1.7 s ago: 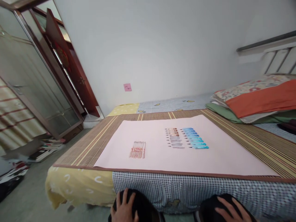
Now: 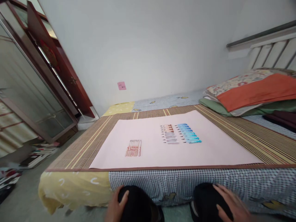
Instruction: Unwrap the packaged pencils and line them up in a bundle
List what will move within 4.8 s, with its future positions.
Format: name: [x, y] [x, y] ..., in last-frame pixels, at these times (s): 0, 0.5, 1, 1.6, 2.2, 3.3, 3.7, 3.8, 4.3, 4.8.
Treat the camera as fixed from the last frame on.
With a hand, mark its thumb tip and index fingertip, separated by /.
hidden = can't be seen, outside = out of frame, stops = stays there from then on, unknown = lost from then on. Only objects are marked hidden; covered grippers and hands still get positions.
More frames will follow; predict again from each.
translucent gray pencil front section: hidden hidden [171, 140] [171, 140] [171, 140] [170, 140] [168, 139] [168, 140] [153, 134] [154, 133]
left hand: [127, 192]/[126, 187] [172, 210]/[172, 213] [164, 160]/[166, 166] [145, 137]/[145, 137] [148, 134]/[148, 134] [152, 134]/[152, 135] stops
right hand: [217, 203]/[211, 188] [189, 202]/[187, 205] [182, 173]/[180, 176] [178, 132]/[177, 133] [179, 141]/[176, 141] [178, 145]/[174, 144] [176, 145]/[172, 144] [174, 143]/[171, 142] [165, 136]/[163, 136] [174, 144]/[172, 144]

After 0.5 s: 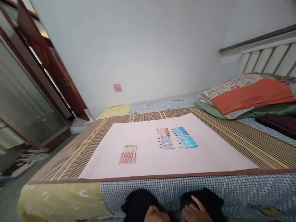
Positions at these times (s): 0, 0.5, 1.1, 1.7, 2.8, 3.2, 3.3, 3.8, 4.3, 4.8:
white pencil core with dark tip: [166, 148] [166, 148] [166, 148] [166, 148] [166, 148] [166, 148] [166, 148] [166, 148] [164, 148] [162, 133]
translucent gray pencil front section: hidden [168, 145] [168, 145] [168, 145] [167, 144] [164, 144] [164, 145] [148, 139] stops
left hand: outside [160, 168]/[162, 174] [140, 142]/[140, 142] [143, 139]/[144, 139] [147, 139]/[148, 139] [148, 139]/[148, 139] [148, 139]/[148, 139] [147, 139]/[147, 138] stops
right hand: [186, 214]/[185, 218] [179, 183]/[177, 186] [174, 137]/[173, 138] [175, 146]/[172, 146] [175, 150]/[171, 149] [173, 151]/[169, 149] [171, 148]/[167, 147] [161, 141]/[159, 140] [170, 149]/[169, 150] [165, 132]/[165, 132]

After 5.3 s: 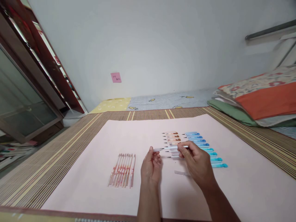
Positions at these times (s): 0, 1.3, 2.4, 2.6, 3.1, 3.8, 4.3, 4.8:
white pencil core with dark tip: [174, 147] [150, 144] [163, 148] [163, 148] [167, 150] [170, 149] stops
translucent gray pencil front section: [158, 150] [147, 147] [159, 149] [158, 149] [163, 150] stops
translucent gray pencil barrel: [182, 173] [184, 173] [185, 147] [186, 146] [181, 149] stops
left hand: [152, 147]/[155, 150] [145, 147]/[147, 148] [153, 147]/[155, 150] [153, 147]/[154, 149] [157, 146]/[157, 150] [162, 150]/[159, 144] stops
right hand: [180, 145]/[178, 147] [190, 166]/[189, 168] [187, 147]/[186, 145] [188, 147]/[187, 144] [181, 151]/[180, 147] stops

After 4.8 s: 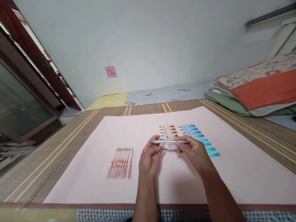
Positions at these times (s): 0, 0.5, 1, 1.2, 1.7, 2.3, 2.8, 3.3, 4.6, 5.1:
white pencil core with dark tip: [164, 142] [165, 142] [166, 142] [167, 142] [168, 142] [170, 141] [170, 141] [160, 141] [144, 163] [134, 165]
translucent gray pencil front section: [158, 142] [159, 142] [159, 143] [160, 143] [161, 143] [162, 144] [162, 142] [153, 141] [142, 156] [134, 157]
translucent gray pencil barrel: [176, 142] [177, 141] [179, 142] [179, 142] [179, 139] [181, 139] [179, 140] [167, 139] [147, 172] [134, 173]
left hand: [158, 145]/[154, 137] [159, 144]/[156, 137] [158, 144]/[157, 138] [156, 140]/[157, 142] [162, 144]/[160, 141] [164, 144]/[162, 142] [157, 140]/[160, 141] [151, 140]/[152, 141] [101, 150]/[102, 150] [94, 154]/[94, 154]
right hand: [175, 142]/[175, 141] [175, 142]/[175, 140] [177, 141]/[177, 141] [175, 141]/[175, 139] [170, 139]/[171, 143] [169, 139]/[168, 142] [164, 141]/[164, 142] [176, 135]/[164, 136] [141, 163]/[142, 159] [135, 165]/[135, 156]

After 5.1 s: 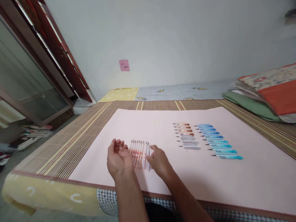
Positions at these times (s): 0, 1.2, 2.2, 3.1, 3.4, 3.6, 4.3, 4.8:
translucent gray pencil front section: [190, 144] [190, 144] [190, 144] [189, 145] [191, 148] [190, 147] [170, 137] [161, 136]
translucent gray pencil barrel: [192, 148] [192, 148] [192, 148] [192, 148] [197, 153] stops
left hand: [115, 141]/[115, 141] [120, 138]/[120, 138] [125, 138]/[124, 137] [157, 135]/[158, 134] [163, 136]/[164, 136] [167, 137]/[167, 137] [168, 137]/[169, 138] [160, 136]/[161, 137]
right hand: [149, 157]/[149, 148] [151, 171]/[145, 166] [151, 171]/[145, 165] [196, 144]/[190, 145] [199, 146]/[193, 146] [200, 147]/[196, 149] [195, 138]/[190, 137] [204, 152]/[202, 155]

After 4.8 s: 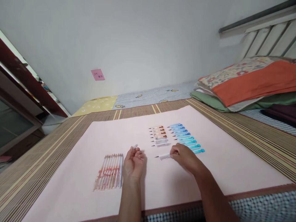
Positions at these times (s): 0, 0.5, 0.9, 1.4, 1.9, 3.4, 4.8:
white pencil core with dark tip: [165, 155] [165, 153] [163, 141] [162, 140] [161, 141] [141, 142] [153, 145]
translucent gray pencil front section: [135, 147] [137, 147] [140, 145] [142, 145] [142, 145] [138, 145] [148, 146]
translucent gray pencil barrel: [166, 158] [166, 158] [166, 158] [166, 158] [166, 158] [166, 158] [165, 143]
left hand: [134, 148]/[134, 149] [136, 148]/[136, 149] [138, 147]/[137, 147] [139, 147]/[139, 144] [140, 146]/[139, 144] [138, 146]/[138, 146] [144, 145]/[145, 147]
right hand: [175, 155]/[173, 158] [174, 151]/[172, 154] [169, 143]/[170, 144] [170, 140]/[169, 140] [168, 141]/[167, 141] [169, 148]/[168, 148] [166, 144]/[165, 140]

